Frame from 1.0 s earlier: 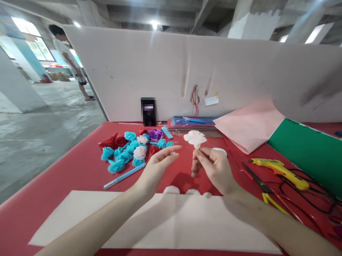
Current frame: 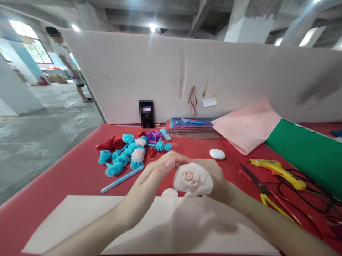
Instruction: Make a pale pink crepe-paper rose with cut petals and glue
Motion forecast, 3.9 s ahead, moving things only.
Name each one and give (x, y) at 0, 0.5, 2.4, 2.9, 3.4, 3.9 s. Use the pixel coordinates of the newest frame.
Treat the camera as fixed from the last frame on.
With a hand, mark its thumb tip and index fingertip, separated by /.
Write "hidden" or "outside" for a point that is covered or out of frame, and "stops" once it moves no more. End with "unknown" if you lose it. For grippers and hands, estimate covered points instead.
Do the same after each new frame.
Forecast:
pale pink crepe-paper rose on a stem: (193, 179) (185, 187) (198, 145) (180, 156) (176, 166) (202, 206)
left hand: (173, 157)/(193, 165) (172, 154)/(187, 182) unknown
right hand: (184, 176)/(187, 182) (187, 180)/(194, 193) (194, 153)/(192, 164) (180, 166)/(181, 180) (182, 175)/(182, 189) (216, 217)/(217, 232)

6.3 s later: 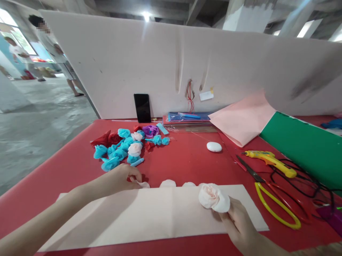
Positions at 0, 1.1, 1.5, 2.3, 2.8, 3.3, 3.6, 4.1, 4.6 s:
pale pink crepe-paper rose on a stem: (214, 198) (151, 216) (151, 215) (150, 212) (153, 205) (156, 200) (156, 196) (158, 191) (156, 189)
long folded pale pink crepe-paper sheet: (158, 215) (150, 229) (150, 230) (151, 230) (152, 225) (153, 220) (154, 218) stops
right hand: (218, 207)/(206, 204) (165, 214)/(158, 215) (166, 212)/(157, 213) (165, 213)/(156, 209) (169, 206)/(161, 207) (168, 203)/(157, 197) (170, 201)/(155, 196) (172, 200)/(163, 208) (171, 196)/(173, 206)

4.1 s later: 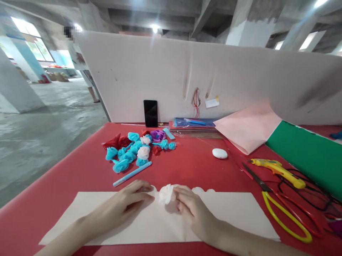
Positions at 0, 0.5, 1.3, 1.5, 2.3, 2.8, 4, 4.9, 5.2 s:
pale pink crepe-paper rose on a stem: (167, 194) (165, 192) (154, 173) (155, 167) (185, 167) (184, 156) (173, 164) (170, 172) (169, 172)
long folded pale pink crepe-paper sheet: (163, 220) (161, 219) (148, 204) (150, 200) (151, 200) (156, 199) (154, 221) stops
cut pale pink paper petals: (152, 189) (151, 190) (137, 186) (137, 186) (138, 187) (146, 187) hidden hidden hidden
left hand: (144, 200)/(154, 205) (142, 203)/(151, 204) (131, 202)/(139, 197) (134, 206)/(142, 196) (133, 206)/(143, 195) (144, 205)/(152, 196) (168, 180)/(172, 179) (174, 182)/(172, 202) (172, 181)/(170, 207)
right hand: (180, 204)/(172, 211) (179, 199)/(182, 209) (163, 178)/(167, 185) (161, 171)/(169, 178) (189, 174)/(191, 176) (188, 164)/(188, 161) (175, 171)/(176, 189) (169, 186)/(164, 204) (170, 184)/(169, 208)

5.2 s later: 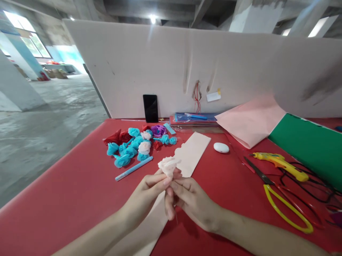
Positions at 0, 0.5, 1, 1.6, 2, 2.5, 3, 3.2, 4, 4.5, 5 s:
pale pink crepe-paper rose on a stem: (169, 166) (168, 171) (146, 188) (105, 161) (104, 158) (106, 160) (127, 172) (137, 178) (140, 178) (128, 176) (149, 199)
long folded pale pink crepe-paper sheet: (158, 212) (158, 212) (158, 212) (152, 208) (153, 199) (153, 199) (145, 218) (145, 219) (147, 215) (145, 217) (142, 226)
left hand: (173, 176)/(171, 201) (171, 184)/(169, 205) (148, 201)/(151, 216) (111, 167)/(113, 173) (108, 167)/(114, 170) (111, 169)/(115, 173) (128, 182)/(130, 188) (136, 188)/(137, 196) (140, 188)/(140, 195) (127, 189)/(126, 199) (143, 214)/(141, 231)
right hand: (170, 178)/(170, 202) (175, 191)/(173, 202) (264, 180)/(267, 179) outside outside/(98, 255) (103, 255)/outside (158, 246)/(153, 234) (160, 235)/(155, 233) (171, 191)/(166, 197) (163, 184)/(160, 189) (175, 184)/(167, 183)

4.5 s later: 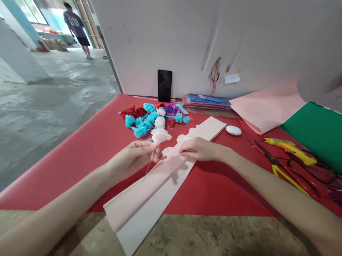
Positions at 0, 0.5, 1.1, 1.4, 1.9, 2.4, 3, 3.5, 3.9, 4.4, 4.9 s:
pale pink crepe-paper rose on a stem: (160, 137) (176, 160) (166, 148) (152, 137) (155, 135) (157, 136) (157, 137) (158, 137) (162, 139) (164, 142) (161, 148)
long folded pale pink crepe-paper sheet: (163, 179) (163, 185) (169, 178) (164, 168) (165, 172) (161, 182) (164, 177) (168, 174) (174, 164) (174, 164) (177, 164)
white oval earbud case: (234, 130) (234, 130) (234, 130) (234, 130) (234, 130) (234, 130) (234, 130) (234, 130) (230, 130) (233, 128) (243, 128)
left hand: (160, 147)/(158, 155) (172, 170)/(172, 181) (163, 160)/(161, 173) (149, 148)/(146, 158) (155, 143)/(152, 154) (160, 143)/(160, 151) (161, 144)/(161, 151) (162, 144)/(161, 152) (166, 147)/(163, 157) (167, 151)/(166, 157) (162, 157)/(157, 166)
right hand: (182, 154)/(179, 157) (193, 154)/(186, 153) (196, 131)/(196, 130) (182, 125)/(182, 121) (188, 129)/(187, 126) (175, 175)/(163, 167) (187, 162)/(184, 149) (194, 154)/(184, 154) (223, 131)/(223, 124) (231, 129)/(232, 124) (213, 140)/(210, 133)

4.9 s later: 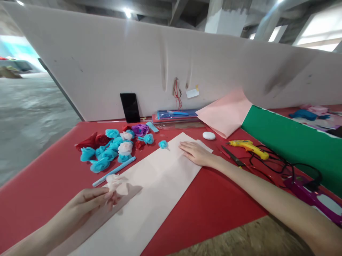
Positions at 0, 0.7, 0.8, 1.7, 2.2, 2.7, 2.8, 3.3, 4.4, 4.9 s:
pale pink crepe-paper rose on a stem: (116, 183) (108, 178) (105, 177) (189, 168) (210, 163) (207, 161) (206, 159) (207, 164) (203, 167) (203, 167)
long folded pale pink crepe-paper sheet: (144, 193) (132, 207) (130, 210) (153, 205) stops
scissors with yellow and red handles: (246, 167) (246, 167) (246, 167) (245, 171) (246, 170) (247, 166) (249, 167) (263, 177) outside outside
left hand: (117, 195)/(112, 207) (102, 190)/(100, 198) (100, 188)/(98, 197) (188, 176)/(186, 190) (212, 169)/(210, 178) (210, 170)/(209, 177) (208, 167)/(207, 176) (206, 171)/(207, 183) (205, 175)/(203, 182) (205, 177)/(202, 183)
right hand: (182, 154)/(179, 148) (188, 174)/(184, 166) (189, 177)/(184, 170) (245, 172)/(239, 165) (242, 172)/(241, 164) (247, 174)/(239, 164) (246, 171)/(239, 165) (254, 181)/(247, 177) outside unknown

